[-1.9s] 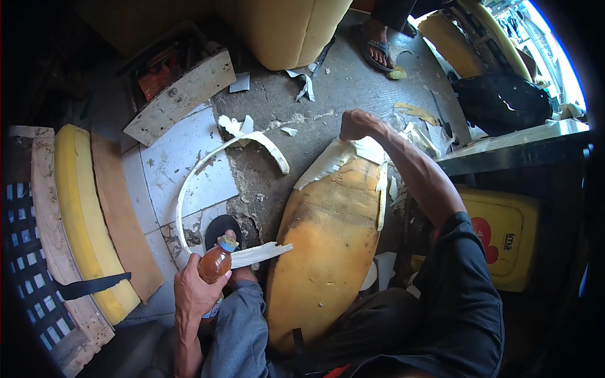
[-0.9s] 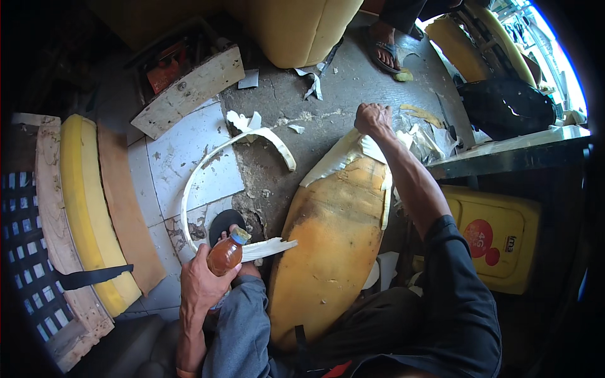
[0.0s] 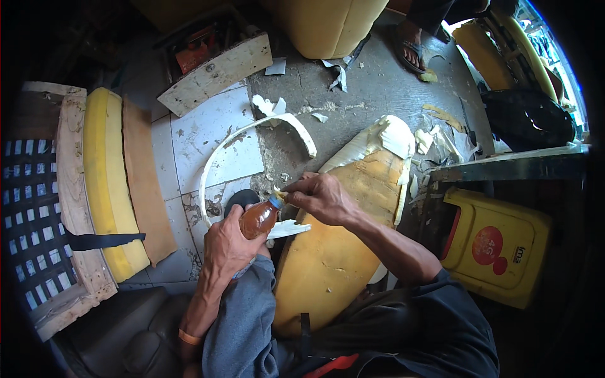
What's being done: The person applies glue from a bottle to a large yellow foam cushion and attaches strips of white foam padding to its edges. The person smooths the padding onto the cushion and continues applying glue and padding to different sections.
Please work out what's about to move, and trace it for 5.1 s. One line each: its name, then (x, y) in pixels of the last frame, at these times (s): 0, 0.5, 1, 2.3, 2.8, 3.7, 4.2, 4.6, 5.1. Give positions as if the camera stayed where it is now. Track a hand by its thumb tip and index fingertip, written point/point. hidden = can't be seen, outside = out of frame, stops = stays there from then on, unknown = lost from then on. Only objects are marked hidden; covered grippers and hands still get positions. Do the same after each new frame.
small foam glue applicator: (282, 195) hidden hidden (285, 198) hidden hidden hidden (286, 208) hidden
right hand: (290, 199)/(286, 192) (382, 115)/(384, 118) (375, 131)/(376, 137) (293, 203)/(292, 199) (347, 165)/(348, 166) (316, 188)/(315, 191) (297, 220)/(300, 217) (291, 209)/(290, 211) (347, 139)/(351, 140)

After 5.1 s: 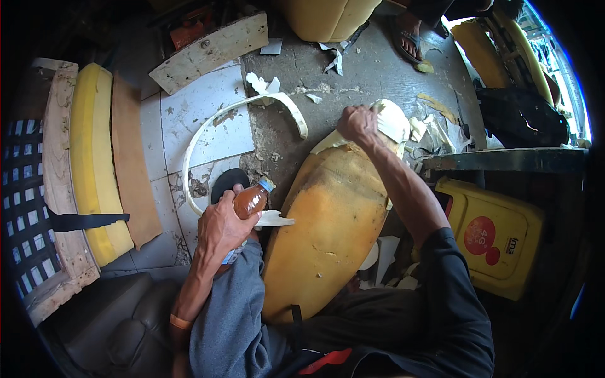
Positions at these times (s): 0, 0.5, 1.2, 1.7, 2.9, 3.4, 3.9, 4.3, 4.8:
small foam glue applicator: hidden hidden (339, 150) (298, 174) (325, 161) (342, 139) (358, 119) (370, 104) hidden
left hand: (258, 214)/(235, 202) (259, 215)/(236, 199) (263, 215)/(241, 200) (265, 216)/(246, 196) (264, 222)/(242, 204) (260, 223)/(239, 204) (255, 224)/(234, 208) (258, 223)/(237, 206) (262, 223)/(242, 203)
right hand: (344, 121)/(348, 123) (303, 173)/(307, 175) (350, 162)/(345, 153) (309, 177)/(305, 173) (330, 170)/(331, 168) (394, 108)/(387, 108) (393, 99)/(395, 101) (374, 103)/(375, 108) (384, 116)/(385, 119)

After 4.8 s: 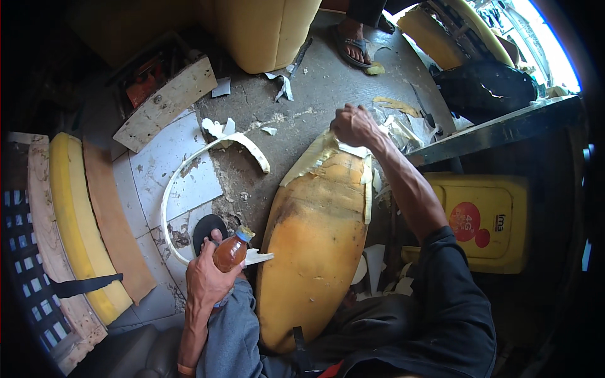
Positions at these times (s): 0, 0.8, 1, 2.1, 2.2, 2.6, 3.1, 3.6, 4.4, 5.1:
plastic bottle of amber glue: (228, 258) (223, 259) (224, 259) (219, 260) (220, 261) (215, 263) (218, 262) (216, 263) (223, 258) (234, 255)
small foam glue applicator: hidden hidden hidden hidden hidden hidden hidden hidden (375, 129) (381, 150)
left hand: (241, 263)/(219, 249) (237, 265)/(215, 253) (238, 263)/(216, 252) (234, 264)/(212, 257) (232, 265)/(211, 257) (228, 267)/(206, 258) (231, 267)/(209, 259) (229, 266)/(208, 260) (236, 263)/(215, 253) (246, 260)/(225, 252)
right hand: (338, 131)/(340, 134) (357, 120)/(350, 124) (369, 120)/(363, 122) (337, 116)/(332, 120) (346, 119)/(341, 123) (333, 132)/(329, 135) (339, 131)/(335, 133) (355, 123)/(350, 124) (382, 138)/(381, 139) (380, 152)/(375, 151)

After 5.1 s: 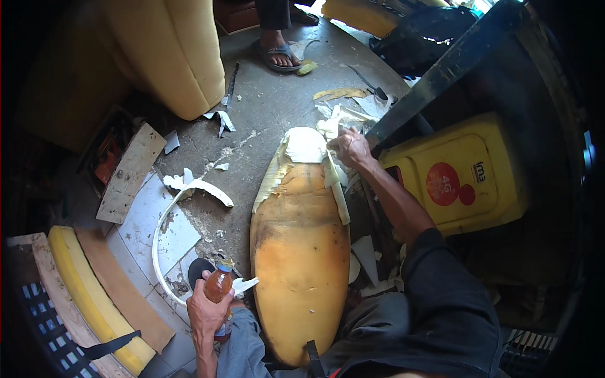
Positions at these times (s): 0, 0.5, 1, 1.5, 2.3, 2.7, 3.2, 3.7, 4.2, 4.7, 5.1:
plastic bottle of amber glue: (218, 291) (224, 293) (238, 277) (224, 286) (219, 293) (222, 293) (226, 290) (232, 280) (194, 227) (221, 223) (221, 223)
long white foam strip: (156, 234) (156, 234) (156, 234) (156, 234) (156, 234) (156, 234) (156, 234) (156, 234) (156, 234) (145, 254) (269, 279)
small foam glue applicator: (331, 145) (308, 177) (270, 232) (279, 165) (302, 167) (316, 184) (307, 218) (245, 287) (300, 215) (310, 213) (345, 189)
left hand: (230, 292)/(210, 290) (239, 290)/(218, 286) (255, 278)/(233, 269) (240, 286)/(218, 283) (235, 290)/(215, 287) (239, 288)/(219, 286) (241, 288)/(222, 286) (241, 283)/(220, 282) (196, 210)/(190, 206) (148, 255)/(134, 251) (259, 259)/(264, 261)
right hand: (330, 147)/(325, 148) (339, 210)/(334, 209) (281, 240)/(274, 232) (290, 170)/(284, 171) (313, 171)/(308, 172) (328, 185)/(320, 187) (318, 223)/(312, 218) (261, 287)/(249, 285) (307, 217)/(296, 213) (317, 217)/(307, 212) (350, 195)/(341, 186)

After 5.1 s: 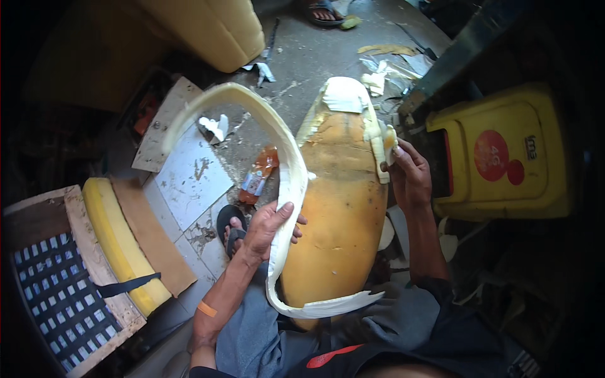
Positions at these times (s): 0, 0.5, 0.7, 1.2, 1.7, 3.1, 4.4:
plastic bottle of amber glue: (260, 173) (260, 173) (260, 173) (260, 173) (260, 173) (193, 144) (230, 142)
long white foam strip: (285, 222) (317, 231) (316, 230) (308, 234) (304, 237) (319, 225) (307, 226)
small foam glue applicator: (390, 143) (356, 162) (350, 152) (339, 163) (316, 215) (348, 158) (384, 136)
left hand: (288, 205)/(296, 209) (307, 241)/(307, 248) (303, 243)/(304, 248) (303, 241)/(302, 248) (303, 243)/(303, 250) (207, 166)/(185, 156) (236, 149)/(220, 138)
right hand: (395, 150)/(386, 139) (362, 172)/(359, 164) (360, 162)/(358, 155) (346, 172)/(343, 167) (323, 224)/(319, 217) (355, 168)/(352, 156) (394, 143)/(381, 135)

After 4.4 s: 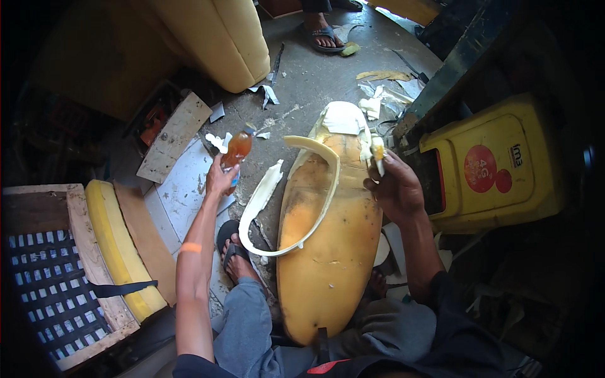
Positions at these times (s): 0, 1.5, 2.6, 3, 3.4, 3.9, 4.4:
long white foam strip: (307, 236) (319, 263) (321, 278) (321, 270) (317, 270) (326, 266) (325, 267)
small foam glue applicator: (378, 153) (340, 178) (331, 234) (352, 174) (338, 207) (347, 180) (325, 207)
left hand: (239, 167)/(224, 155) (336, 219)/(331, 222) (328, 215)/(329, 215) (329, 211)/(337, 210) (323, 210)/(332, 209) (330, 206)/(338, 205) (327, 208)/(332, 204)
right hand: (388, 159)/(376, 152) (348, 186)/(345, 180) (341, 242)/(335, 235) (360, 184)/(357, 177) (347, 214)/(343, 207) (357, 191)/(353, 182) (337, 214)/(332, 207)

